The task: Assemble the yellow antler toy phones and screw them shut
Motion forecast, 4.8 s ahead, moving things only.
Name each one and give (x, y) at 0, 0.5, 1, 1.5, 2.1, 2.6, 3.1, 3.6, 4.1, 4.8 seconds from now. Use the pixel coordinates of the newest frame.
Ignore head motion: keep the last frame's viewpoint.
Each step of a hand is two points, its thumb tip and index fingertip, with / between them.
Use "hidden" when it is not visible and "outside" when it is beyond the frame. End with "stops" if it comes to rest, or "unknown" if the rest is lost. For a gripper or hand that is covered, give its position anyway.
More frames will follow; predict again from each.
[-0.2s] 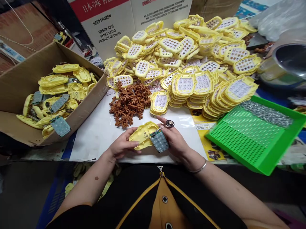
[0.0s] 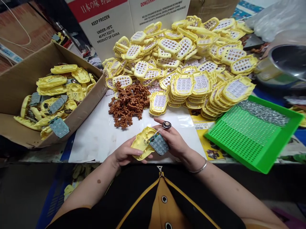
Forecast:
yellow phone back shell: (143, 142) (140, 137) (140, 146) (143, 139) (146, 143) (148, 147) (139, 135) (147, 149) (146, 147) (148, 145)
green circuit board with speaker: (159, 144) (157, 144) (157, 151) (157, 161) (159, 155) (157, 154) (156, 153) (156, 126) (159, 129) (158, 135)
left hand: (144, 153)/(148, 138) (130, 135)/(147, 134) (129, 160)/(146, 138) (137, 136)/(149, 134) (141, 141)/(153, 134) (146, 142)/(151, 136) (142, 128)/(139, 125) (155, 144)/(152, 135) (152, 137)/(151, 135) (150, 137)/(150, 135)
right hand: (157, 129)/(155, 119) (163, 134)/(164, 119) (162, 139)/(161, 132) (155, 137)/(150, 129) (157, 135)/(153, 129) (151, 139)/(147, 135) (159, 159)/(149, 146) (154, 125)/(153, 130) (158, 136)/(156, 127) (154, 130)/(155, 129)

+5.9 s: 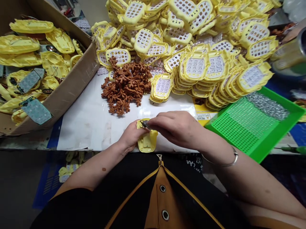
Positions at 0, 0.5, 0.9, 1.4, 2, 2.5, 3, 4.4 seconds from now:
yellow phone back shell: (147, 137) (148, 135) (147, 134) (146, 133) (146, 133) (145, 136) (145, 127) (200, 132)
green circuit board with speaker: (149, 125) (159, 125) (155, 135) (152, 134) (149, 135) (147, 137) (146, 127) (200, 133)
left hand: (153, 129)/(150, 124) (148, 128)/(150, 122) (149, 129)/(149, 123) (148, 130)/(148, 123) (149, 130)/(151, 124) (148, 130)/(150, 125) (152, 130)/(149, 118) (214, 138)/(206, 126)
right hand: (154, 124)/(148, 124) (158, 121)/(157, 118) (157, 132)/(156, 124) (152, 132)/(152, 126) (151, 132)/(151, 127) (148, 148)/(142, 121) (144, 141)/(146, 115) outside

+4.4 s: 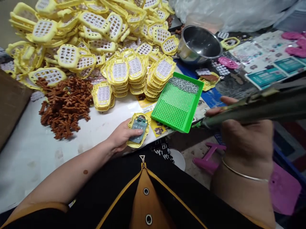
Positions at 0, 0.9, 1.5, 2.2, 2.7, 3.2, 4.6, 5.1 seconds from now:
yellow phone back shell: (138, 130) (166, 122) (168, 120) (167, 121) (167, 121) (167, 121) (167, 111) (166, 110)
green circuit board with speaker: (138, 131) (165, 122) (168, 120) (168, 121) (168, 121) (167, 121) (167, 111) (166, 110)
electric screwdriver: (258, 109) (279, 83) (292, 82) (281, 79) (284, 83) (281, 44) (291, 80) (297, 115)
left hand: (146, 132)/(144, 122) (177, 122)/(171, 116) (181, 120)/(172, 115) (180, 120)/(172, 114) (179, 121)/(173, 114) (177, 123)/(172, 116) (178, 110)/(174, 105) (178, 109)/(171, 105)
right hand: (217, 118)/(216, 105) (213, 99)/(226, 86) (254, 101)/(277, 84) (226, 99)/(246, 75) (213, 100)/(224, 89) (223, 79)/(224, 78) (209, 97)/(215, 87) (253, 130)/(272, 106)

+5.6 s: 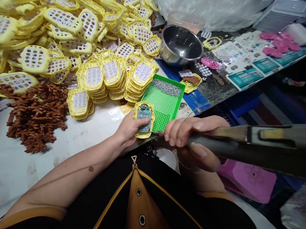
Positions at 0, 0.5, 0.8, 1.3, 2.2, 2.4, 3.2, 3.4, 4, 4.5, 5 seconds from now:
yellow phone back shell: (144, 120) (143, 120) (143, 119) (144, 119) (144, 120) (144, 119) (141, 122) (141, 125) (102, 142) (41, 171) (26, 181)
green circuit board with speaker: (144, 120) (143, 120) (143, 120) (144, 120) (145, 121) (144, 119) (141, 123) (141, 125) (102, 143) (41, 172) (26, 183)
electric screwdriver: (239, 144) (240, 148) (238, 149) (239, 150) (234, 146) (234, 148) (247, 175) (248, 180) hidden outside (111, 210)
left hand: (155, 120)/(149, 113) (153, 121)/(149, 114) (154, 120)/(149, 113) (157, 119)/(149, 112) (156, 120)/(149, 113) (155, 118)/(150, 112) (152, 122)/(147, 114) (151, 125)/(146, 116) (108, 141)/(108, 131) (39, 171)/(47, 156) (22, 184)/(35, 166)
right hand: (192, 151)/(201, 133) (190, 152)/(201, 135) (191, 152)/(202, 133) (188, 153)/(201, 136) (169, 148)/(178, 139) (170, 150)/(176, 136) (170, 162)/(174, 152) (164, 165)/(169, 163) (206, 184)/(202, 167) (62, 154)/(66, 148) (60, 137)/(59, 131)

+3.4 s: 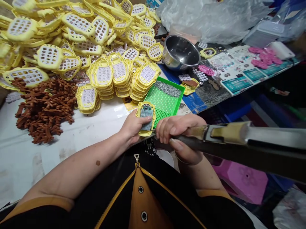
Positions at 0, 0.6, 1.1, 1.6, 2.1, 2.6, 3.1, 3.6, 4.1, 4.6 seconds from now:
yellow phone back shell: (146, 118) (109, 133) (49, 159) (36, 167) (51, 175) (67, 175) (68, 172) (69, 172) (74, 172) (73, 172)
green circuit board with speaker: (146, 119) (110, 134) (49, 160) (36, 169) (51, 177) (67, 175) (68, 173) (69, 173) (74, 174) (73, 173)
electric screwdriver: (234, 142) (216, 180) (169, 157) (142, 143) stops
brown plastic antler piece: hidden hidden hidden (63, 129) (58, 147) (69, 150) (69, 151) (75, 148) (72, 152) (76, 150)
left hand: (156, 118)/(151, 111) (116, 132)/(115, 123) (49, 157)/(56, 146) (33, 169)/(44, 154) (49, 176)/(58, 160) (69, 171)/(76, 159) (71, 170)/(77, 158) (71, 170)/(79, 160) (75, 172)/(83, 162) (74, 171)/(83, 160)
right hand: (171, 143)/(176, 138) (204, 157)/(201, 144) (72, 143)/(75, 138) (70, 128)/(69, 122) (55, 158)/(64, 150) (71, 156)/(75, 152) (75, 153)/(74, 154) (81, 151)/(81, 151) (63, 157)/(72, 150) (66, 152)/(73, 149)

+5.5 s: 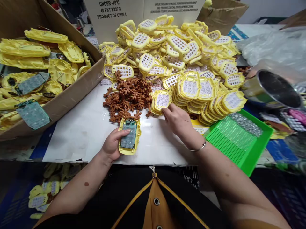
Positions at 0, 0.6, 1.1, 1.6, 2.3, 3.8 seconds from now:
yellow phone back shell: (129, 135) (137, 137) (145, 142) (132, 132) (145, 130) (148, 136)
green circuit board with speaker: (129, 135) (137, 137) (145, 142) (133, 131) hidden hidden
brown plastic antler piece: (131, 116) (141, 114) (150, 118) (132, 111) (150, 115) (141, 124)
yellow phone front shell with keypad: (162, 101) (154, 132) (161, 142) (158, 133) (150, 132) (148, 147)
left hand: (131, 131)/(134, 128) (138, 132)/(142, 128) (148, 135)/(151, 134) (126, 116)/(137, 112) (151, 127)/(146, 114) (151, 134)/(152, 127)
right hand: (166, 113)/(162, 112) (160, 153)/(155, 147) (168, 149)/(148, 134) (159, 141)/(150, 132) (142, 146)/(143, 130) (150, 142)/(146, 137)

